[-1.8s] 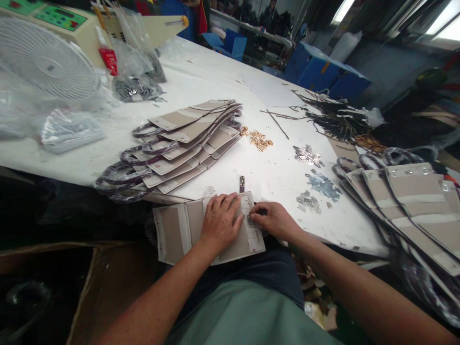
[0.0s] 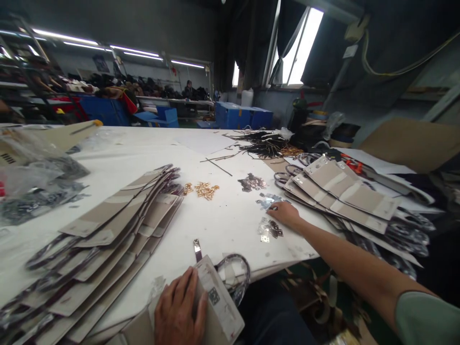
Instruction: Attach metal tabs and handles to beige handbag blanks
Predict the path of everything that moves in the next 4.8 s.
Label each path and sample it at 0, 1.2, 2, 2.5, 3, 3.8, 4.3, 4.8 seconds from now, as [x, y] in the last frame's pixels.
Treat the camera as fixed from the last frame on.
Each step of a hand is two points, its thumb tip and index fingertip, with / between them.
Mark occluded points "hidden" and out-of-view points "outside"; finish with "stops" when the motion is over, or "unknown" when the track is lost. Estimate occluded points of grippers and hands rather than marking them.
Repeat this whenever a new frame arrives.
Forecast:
beige and burgundy handbag blank with handles: [190, 316] outside outside outside outside outside outside hidden
hand tool with pale wrapped grip: hidden [210, 266] hidden hidden hidden [195, 265] [194, 275] [183, 273]
thin silver metal tab: [269, 206] [194, 283] hidden hidden [199, 286] hidden hidden hidden
left hand: [199, 294]/[198, 268] [202, 304]/[197, 280] [206, 315]/[204, 290] [211, 301]/[209, 281] [200, 285]/[203, 282] [199, 280]/[201, 277] [200, 275]/[190, 282] unknown
right hand: [269, 210]/[271, 209] [207, 277]/[202, 279] unknown

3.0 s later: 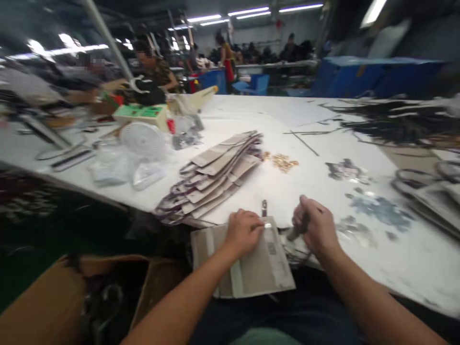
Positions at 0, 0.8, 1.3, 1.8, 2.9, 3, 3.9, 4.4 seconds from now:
hand tool with pale wrapped grip: hidden [273, 208] [272, 213] [263, 208] [289, 216] [292, 217] [294, 246] [294, 239]
left hand: [266, 227]/[269, 227] [265, 223]/[268, 222] [267, 220]/[258, 221] unknown

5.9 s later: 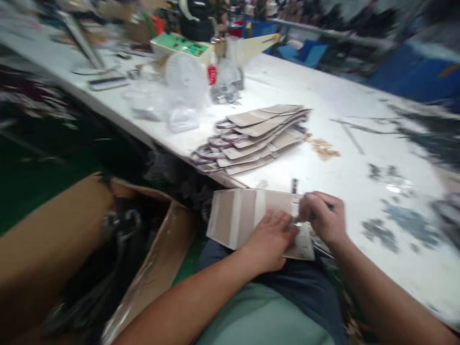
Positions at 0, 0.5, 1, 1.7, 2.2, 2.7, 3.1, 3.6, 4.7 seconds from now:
beige and burgundy handbag blank with handles: [259, 222] [264, 219] [269, 217] [334, 274] [432, 337] [372, 275] [330, 286] [322, 280] [333, 296]
hand tool with pale wrapped grip: [310, 213] [332, 209] [391, 256] [452, 305] hidden hidden hidden hidden hidden
left hand: [290, 257]/[304, 231] [289, 250]/[306, 226] [283, 245]/[307, 227] [336, 251]/[296, 203] [404, 282]/[364, 229] [362, 260]/[344, 230] [353, 246]/[343, 244] [358, 268]/[347, 263] [358, 290]/[351, 282]
right hand: [311, 197]/[316, 220] [330, 194]/[328, 217] [381, 235]/[367, 261] [440, 299]/[407, 256] outside [449, 254]/[415, 269] [381, 247]/[360, 250] [358, 264]/[358, 266] [364, 280]/[355, 295]

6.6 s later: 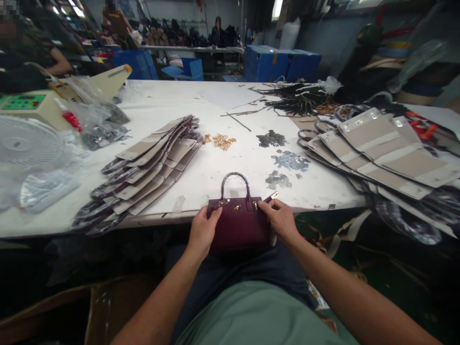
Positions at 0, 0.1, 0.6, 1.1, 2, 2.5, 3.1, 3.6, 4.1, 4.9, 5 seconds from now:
beige and burgundy handbag blank with handles: [238, 226] [239, 225] [239, 221] [238, 217] [231, 214] [229, 209] [227, 204] [226, 205] [227, 204] stops
hand tool with pale wrapped grip: [273, 239] [275, 236] [275, 232] [269, 222] [260, 206] [251, 197] [247, 201] [233, 211] [225, 204] stops
left hand: [221, 206]/[220, 204] [219, 202]/[222, 202] [215, 201]/[219, 199] [213, 200]/[217, 196] [214, 197]/[209, 189] [212, 196]/[216, 188] [221, 202]/[222, 198] [217, 203]/[219, 202] stops
right hand: [259, 201]/[269, 214] [260, 199]/[270, 212] [262, 200]/[271, 213] [263, 200]/[272, 213] [250, 189]/[250, 198] [255, 167]/[251, 174] [252, 202]/[252, 199] [234, 215]/[232, 206] [227, 212]/[225, 198] stops

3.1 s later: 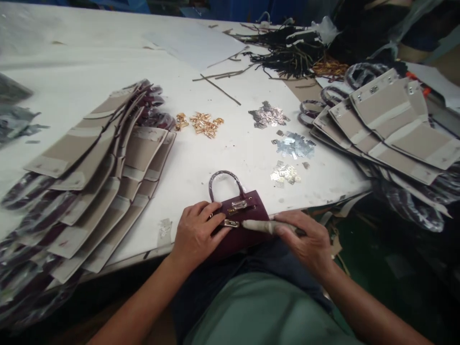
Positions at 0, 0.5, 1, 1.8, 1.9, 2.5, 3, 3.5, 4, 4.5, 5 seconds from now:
beige and burgundy handbag blank with handles: [236, 226] [234, 228] [234, 224] [232, 222] [233, 222] [233, 223] [233, 239] [243, 236] [246, 239] stops
hand tool with pale wrapped grip: [267, 227] [247, 239] [235, 232] [232, 226] [233, 226] [233, 227] [249, 202] [276, 205] stops
left hand: [226, 224]/[226, 217] [221, 226]/[223, 224] [218, 226]/[222, 226] [220, 223]/[222, 225] [220, 223]/[222, 225] [219, 224]/[222, 226] [212, 224]/[217, 222] [208, 217]/[211, 202] [210, 216]/[210, 201] [210, 220]/[212, 203] [211, 221]/[197, 203]
right hand: [275, 229]/[273, 222] [251, 246]/[243, 228] [241, 244]/[232, 221] [239, 241]/[232, 218] [238, 241]/[232, 218] [238, 238]/[232, 218] [249, 214]/[247, 201] [268, 212]/[270, 214] [271, 214]/[272, 214] [269, 214]/[267, 211] [270, 214]/[267, 209]

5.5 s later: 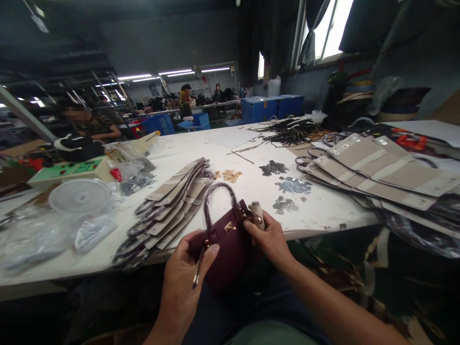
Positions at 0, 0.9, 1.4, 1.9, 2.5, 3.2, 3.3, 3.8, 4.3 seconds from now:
beige and burgundy handbag blank with handles: [226, 251] [222, 295] [213, 303] [216, 301] [269, 248] [269, 232] [269, 232] [266, 231] [265, 233]
hand tool with pale wrapped grip: [258, 215] [257, 248] [257, 273] [250, 245] [234, 218] [237, 224] [235, 227] [230, 229] [215, 229]
left hand: [216, 249]/[206, 232] [228, 274]/[181, 216] [196, 266]/[184, 267] [223, 309]/[229, 301] [232, 251]/[236, 251] [235, 243]/[237, 242] [235, 244]/[237, 242] [234, 243]/[236, 241] [234, 243]/[235, 245]

